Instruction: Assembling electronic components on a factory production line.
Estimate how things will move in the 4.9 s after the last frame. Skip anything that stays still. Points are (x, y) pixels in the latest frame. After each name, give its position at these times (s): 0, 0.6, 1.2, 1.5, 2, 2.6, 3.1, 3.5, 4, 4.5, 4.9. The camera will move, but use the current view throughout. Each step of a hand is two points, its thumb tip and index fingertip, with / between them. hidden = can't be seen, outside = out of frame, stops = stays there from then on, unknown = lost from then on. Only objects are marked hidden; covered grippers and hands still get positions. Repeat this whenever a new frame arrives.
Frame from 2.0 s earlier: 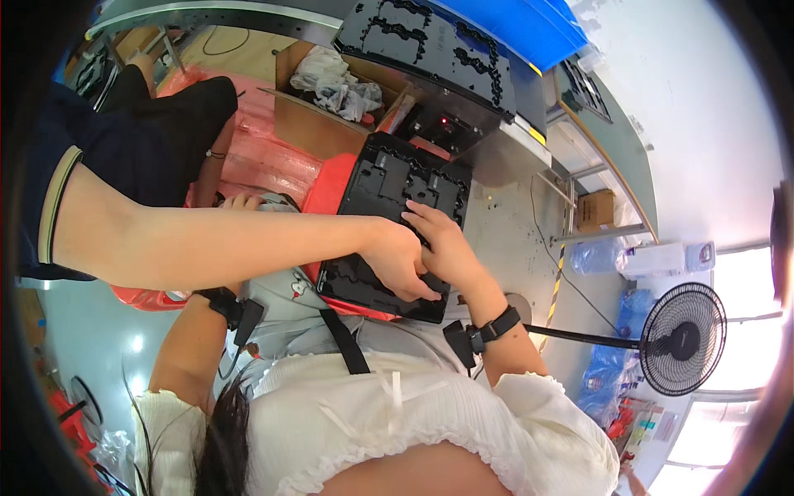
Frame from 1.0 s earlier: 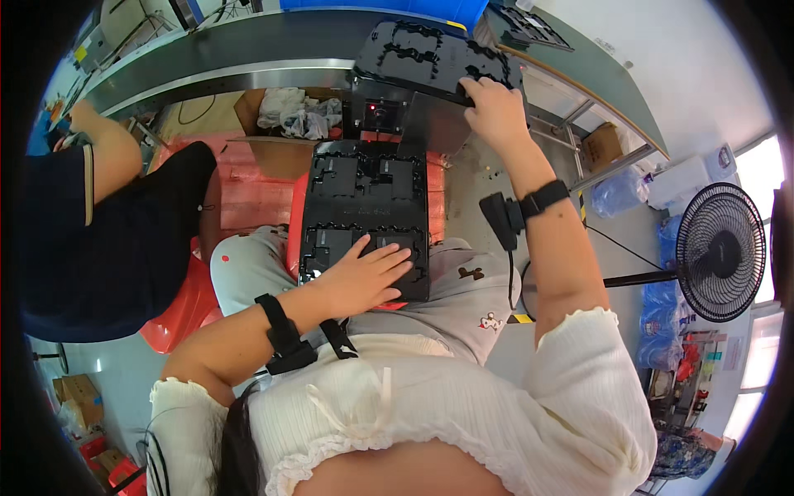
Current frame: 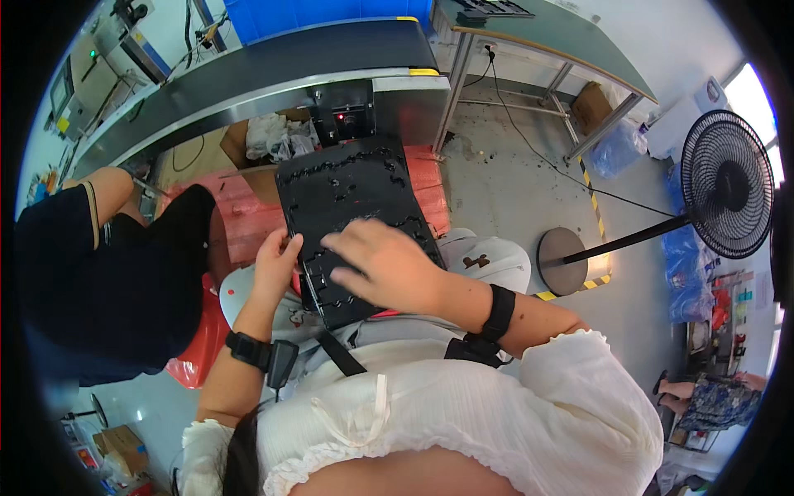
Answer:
black molded plastic tray: (354, 223) (355, 231) (331, 224) (340, 231) (353, 231) (371, 231) (359, 225) stops
small flat black component: hidden hidden hidden hidden hidden (286, 41) (379, 25) (371, 157) (388, 177) stops
small flat black component: hidden hidden hidden hidden hidden (218, 63) (218, 63) (312, 35) (317, 96) (330, 185) (331, 169)
left hand: (302, 239)/(302, 235) (293, 224)/(297, 223) (278, 254)/(292, 271) (277, 253)/(290, 274) (301, 275)/(308, 282) (317, 270)/(350, 279) (272, 66)/(273, 68) (313, 48)/(314, 32) (360, 51)/(350, 37) (331, 213)/(336, 187) (326, 186)/(330, 158)
right hand: (345, 272)/(336, 232) (400, 228)/(416, 202) (412, 274)/(409, 284) (408, 277)/(412, 290) (438, 267)/(449, 278) (342, 29)/(348, 23) (384, 29)/(383, 14) (375, 147)/(369, 140) (381, 228)/(386, 193) (368, 98)/(368, 93) (363, 30)/(363, 6)

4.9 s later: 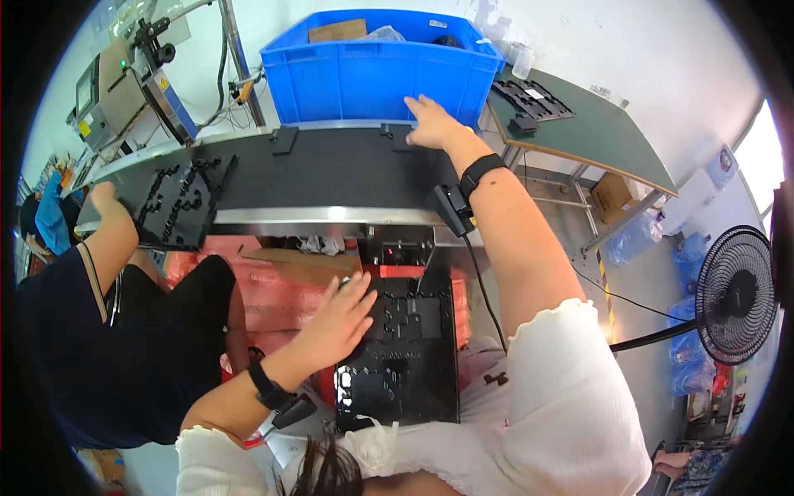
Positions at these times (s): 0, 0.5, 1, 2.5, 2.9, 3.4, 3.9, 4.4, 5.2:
black molded plastic tray: (184, 202) (184, 202) (184, 202) (395, 355) stops
small flat black component: (399, 136) (437, 215) (425, 389) hidden hidden hidden hidden hidden hidden
small flat black component: (284, 140) (320, 204) (381, 299) hidden hidden hidden hidden hidden hidden
small flat black component: hidden hidden hidden (303, 203) (303, 203) (303, 203) (388, 137) (394, 271) (434, 303)
small flat black component: hidden hidden hidden (175, 245) (175, 245) (175, 245) (175, 245) (269, 238) (389, 231)
left hand: (366, 322)/(371, 293) (328, 148)/(331, 127) (387, 322)/(395, 272) (322, 353)/(327, 347) (338, 350)/(334, 337) (337, 363)/(335, 351) (343, 375)/(336, 356) (303, 134)/(296, 107) (389, 244)/(392, 203)
right hand: (409, 134)/(409, 101) (446, 219)/(442, 201) (427, 385)/(419, 369) (363, 463)/(333, 432) (412, 383)/(421, 346) (388, 342)/(381, 314) (401, 155)/(397, 132) (402, 281)/(397, 262) (408, 348)/(419, 313)

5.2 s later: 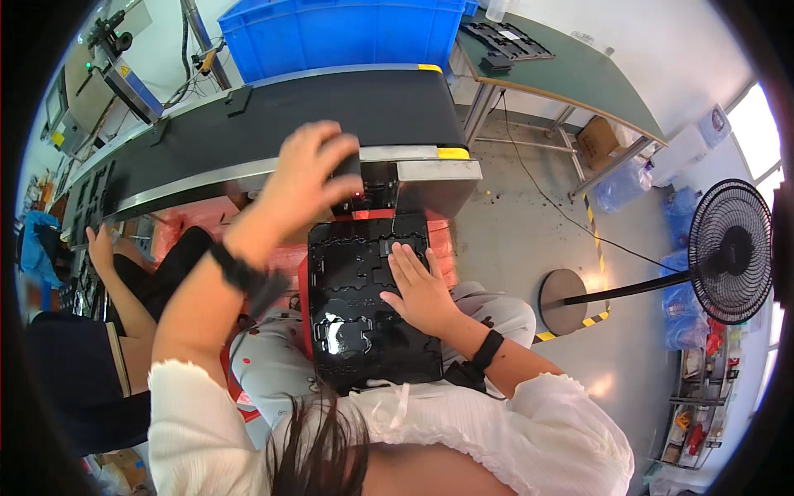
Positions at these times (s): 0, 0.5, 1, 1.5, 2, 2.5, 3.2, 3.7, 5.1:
black molded plastic tray: (89, 205) (89, 205) (89, 205) (89, 205) (89, 205) (89, 205) (339, 319) (374, 315) (370, 301)
small flat black component: (345, 167) (335, 265) (337, 265) (337, 265) (337, 265) (337, 265) hidden hidden hidden
small flat black component: (238, 100) (238, 100) (333, 81) (407, 307) (410, 326) (406, 335) hidden hidden hidden
small flat black component: (159, 131) (159, 131) (159, 131) (237, 203) (350, 286) (348, 359) hidden hidden hidden
left hand: (353, 186)/(352, 143) (352, 295)/(342, 257) (251, 131)/(242, 103) (271, 102)/(267, 77) (348, 300)/(348, 238) (360, 369)/(351, 334) (262, 311)/(272, 297) (317, 324)/(303, 298) (321, 341)/(305, 312)
right hand: (385, 295)/(394, 258) (355, 206)/(347, 157) (342, 104)/(346, 72) (412, 320)/(408, 304) (412, 367)/(405, 340) (316, 235)/(319, 211) (359, 438)/(347, 417) (381, 305)/(373, 265) (374, 86)/(362, 50)

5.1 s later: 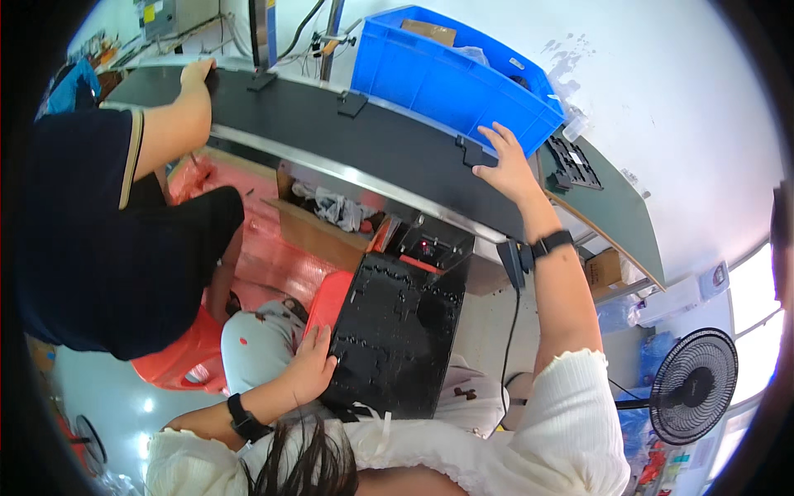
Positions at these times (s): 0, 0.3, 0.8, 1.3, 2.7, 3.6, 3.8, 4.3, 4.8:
black molded plastic tray: hidden hidden (397, 196) (397, 196) (397, 196) (397, 196) (397, 196) (397, 196) (353, 374)
small flat black component: (471, 151) (493, 170) (437, 309) (433, 309) (436, 315) (436, 315) (436, 315) (436, 315) hidden
small flat black component: (352, 104) (352, 104) (364, 193) (380, 291) (385, 296) (385, 296) (385, 296) (385, 296) hidden
small flat black component: (261, 82) (261, 82) (261, 82) (261, 82) (498, 170) (408, 372) (416, 377) (413, 379) hidden
small flat black component: hidden (240, 78) (240, 78) (240, 78) (240, 78) (359, 331) (348, 359) hidden hidden
left hand: (331, 354)/(326, 322) (356, 232)/(367, 192) (427, 146)/(426, 121) (381, 319)/(396, 283) (422, 195)/(431, 181) (370, 359)/(390, 311) (349, 392)/(364, 359) (353, 385)/(367, 358) (348, 326)/(353, 315)
right hand: (477, 166)/(482, 132) (492, 189)/(489, 168) (430, 309)/(439, 289) (408, 335)/(409, 312) (494, 184)/(494, 160) (398, 398)/(401, 372) (404, 409)/(408, 386) (460, 254)/(469, 207) (372, 421)/(362, 399)

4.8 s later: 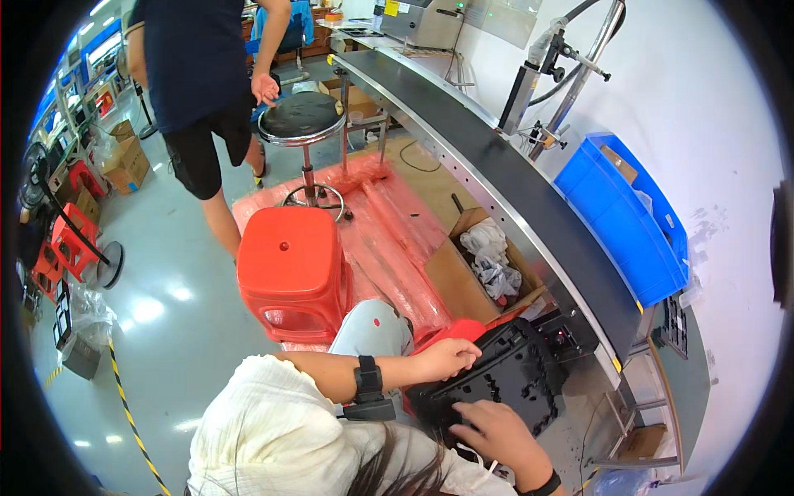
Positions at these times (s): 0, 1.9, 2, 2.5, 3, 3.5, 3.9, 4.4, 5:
black molded plastic tray: (496, 384) (487, 390) (484, 390) (483, 376) (480, 369) (477, 362) (478, 369) (486, 370) (507, 377)
left hand: (477, 359)/(480, 354) (440, 356)/(440, 343) (439, 353)/(438, 342) (441, 345)/(422, 344) (433, 341)/(413, 343) (422, 330)/(407, 334) (434, 343)/(419, 346) (456, 340)/(439, 343) (478, 318)/(472, 323)
right hand: (454, 436)/(459, 415) (500, 403)/(487, 398) (503, 402)/(487, 397) (478, 441)/(452, 438) (465, 443)/(451, 435) (458, 447)/(456, 436) (474, 436)/(451, 427) (495, 423)/(463, 417) (529, 420)/(508, 413)

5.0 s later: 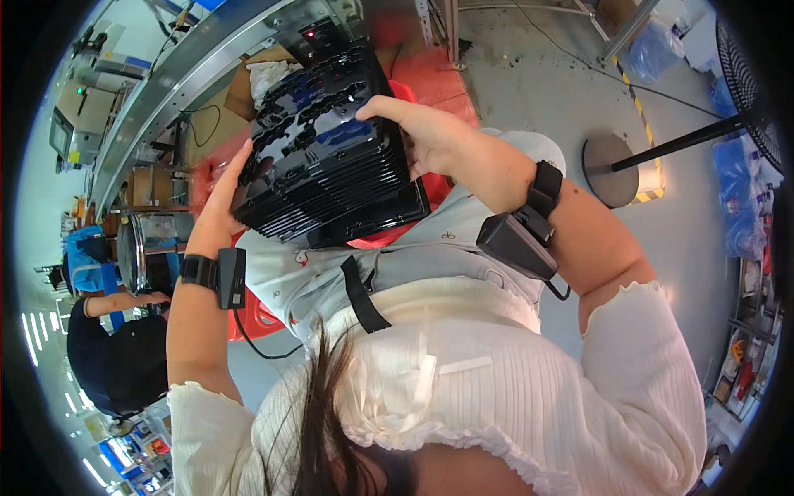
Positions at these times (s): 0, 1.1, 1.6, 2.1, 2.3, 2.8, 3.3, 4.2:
black molded plastic tray: (310, 124) (313, 104) (313, 105) (310, 107) (310, 108) (308, 113) (319, 117) (355, 151)
stack of black plastic trays: (325, 155) (330, 136) (328, 142) (327, 144) (328, 145) (327, 150) (337, 154) (356, 158)
left hand: (243, 146)/(262, 146) (252, 134)/(274, 137) (249, 122)/(276, 131) (248, 125)/(273, 131) (251, 122)/(276, 129) (251, 132)/(275, 132) (259, 128)/(288, 131) (311, 195)/(333, 189)
right hand: (357, 112)/(358, 132) (414, 90)/(402, 116) (414, 201)/(393, 172) (425, 178)/(379, 173) (434, 175)/(383, 171) (455, 200)/(414, 197) (409, 70)/(397, 100) (425, 148)/(437, 151)

